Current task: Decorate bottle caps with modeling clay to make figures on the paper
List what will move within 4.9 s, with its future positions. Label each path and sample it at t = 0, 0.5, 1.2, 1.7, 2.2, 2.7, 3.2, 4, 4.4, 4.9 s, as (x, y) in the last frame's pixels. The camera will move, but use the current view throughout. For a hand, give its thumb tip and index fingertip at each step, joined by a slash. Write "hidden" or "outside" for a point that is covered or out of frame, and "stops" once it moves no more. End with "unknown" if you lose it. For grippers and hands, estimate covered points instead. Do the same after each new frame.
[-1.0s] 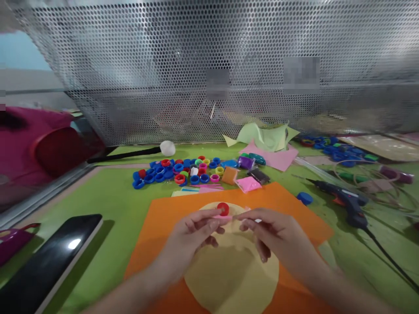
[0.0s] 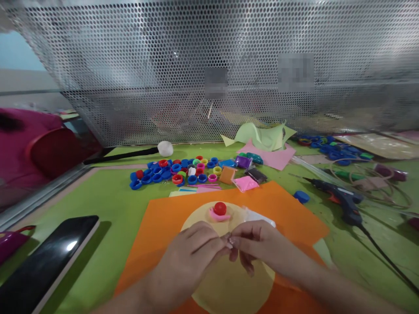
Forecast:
small bit of white clay: (228, 244) (222, 236) (216, 226) (220, 230) hidden hidden hidden hidden hidden hidden
small bit of white clay: (232, 242) hidden hidden hidden hidden hidden hidden (239, 231) stops
left hand: (227, 249)/(229, 247) (217, 234)/(220, 242) (224, 229)/(227, 229) (221, 232)/(228, 229) (228, 250)/(231, 252) (228, 247)/(234, 242) (219, 233)/(224, 227) (217, 238)/(219, 241) (214, 233)/(219, 230) (211, 227)/(209, 237)
right hand: (226, 242)/(226, 252) (232, 231)/(234, 237) (235, 234)/(232, 236) (234, 228)/(228, 228) (225, 245)/(231, 246) (231, 241)/(229, 243) (246, 220)/(242, 223) (241, 230)/(235, 218) (238, 233)/(236, 230) (231, 225)/(242, 239)

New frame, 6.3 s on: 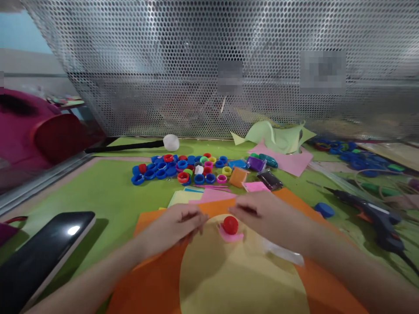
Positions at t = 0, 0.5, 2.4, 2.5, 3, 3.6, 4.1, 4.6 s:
orange paper with yellow circle: (239, 275) (233, 281) stops
small bit of white clay: (212, 233) (206, 226) hidden hidden hidden hidden hidden hidden
small bit of white clay: (239, 234) (228, 211) (225, 218) (225, 218) (225, 218) (225, 218) (225, 218) (220, 219)
left hand: (208, 216)/(200, 234) (212, 224)/(203, 230) unknown
right hand: (231, 208)/(252, 220) (225, 213)/(231, 218) (223, 219)/(223, 220) (224, 219)/(223, 218) (227, 222)/(225, 219) (227, 221)/(225, 218) (225, 221)/(224, 219) (225, 208)/(217, 194)

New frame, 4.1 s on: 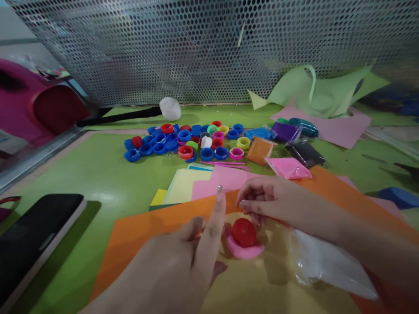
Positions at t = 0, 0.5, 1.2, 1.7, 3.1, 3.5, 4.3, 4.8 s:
bag of white clay: (331, 264) (331, 264) (331, 264) (331, 264) (331, 264) (331, 264) (331, 264) (275, 246)
small bit of white clay: (241, 204) (235, 207) (223, 212) hidden hidden hidden hidden hidden
left hand: (217, 255)/(229, 198) (223, 229)/(233, 186) (224, 217)/(229, 207) (223, 220)/(237, 181) unknown
right hand: (241, 208)/(240, 206) (243, 193)/(230, 173) (236, 197)/(222, 174) (243, 184)/(231, 177) (246, 186)/(234, 179) (244, 185)/(233, 182) (273, 283)/(275, 222) (254, 255)/(265, 250)

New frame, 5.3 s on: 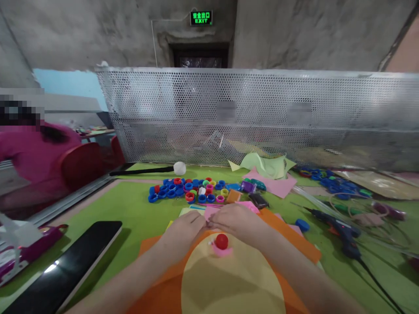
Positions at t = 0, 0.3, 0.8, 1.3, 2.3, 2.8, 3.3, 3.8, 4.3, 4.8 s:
bag of white clay: (211, 223) (215, 223) (217, 233) (203, 212) (212, 211) stops
bag of black clay: (258, 201) (258, 201) (258, 201) (258, 199) (234, 200) (231, 207) (230, 208) (228, 198) (212, 211) (217, 212)
left hand: (205, 223)/(204, 232) (205, 220)/(205, 225) (208, 223)/(202, 232) (195, 211)/(192, 209) (193, 210)/(195, 202) (199, 217)/(202, 208) unknown
right hand: (211, 225)/(216, 229) (218, 219)/(215, 223) (219, 222)/(213, 222) (259, 202)/(264, 199) (236, 204)/(233, 196) (232, 209)/(232, 203) (231, 210)/(232, 204) (233, 208)/(230, 193) (228, 217)/(216, 202) (216, 229)/(217, 232)

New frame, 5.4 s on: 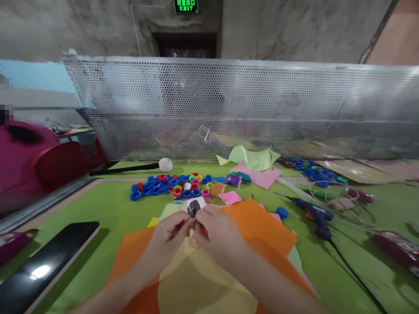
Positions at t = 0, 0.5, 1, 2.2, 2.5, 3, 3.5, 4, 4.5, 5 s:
bag of black clay: (194, 208) (184, 219) (200, 235) (191, 230) (190, 234) (183, 241) (201, 221) stops
left hand: (193, 219)/(190, 233) (184, 223)/(179, 240) (179, 238)/(172, 262) (181, 230)/(182, 225) (180, 236)/(179, 226) (168, 238)/(180, 235) (153, 214)/(160, 215) (153, 216)/(165, 222) (158, 212)/(162, 227) (161, 216)/(166, 232)
right hand: (200, 225)/(200, 232) (196, 221)/(197, 221) (192, 250)/(185, 224) (191, 233)/(191, 213) (192, 233)/(188, 216) (190, 238)/(185, 220) (196, 226)/(201, 206) stops

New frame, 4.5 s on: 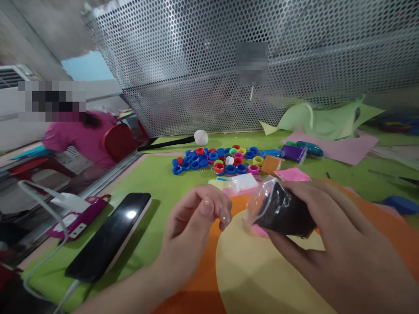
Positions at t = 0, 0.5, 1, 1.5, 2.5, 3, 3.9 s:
bag of black clay: (282, 209) (278, 210) (278, 211) (274, 219) (268, 234) (266, 236) (296, 190)
left hand: (212, 196)/(222, 220) (219, 204)/(231, 230) (225, 210)/(245, 222) (237, 219)/(246, 223) (244, 226)/(246, 225) (240, 225)/(250, 234) (225, 189)/(231, 214)
right hand: (273, 217)/(278, 189) (270, 217)/(273, 191) (269, 218)/(273, 192) (266, 225)/(264, 197) (267, 235)/(259, 212) (272, 235)/(257, 217) (287, 194)/(299, 187)

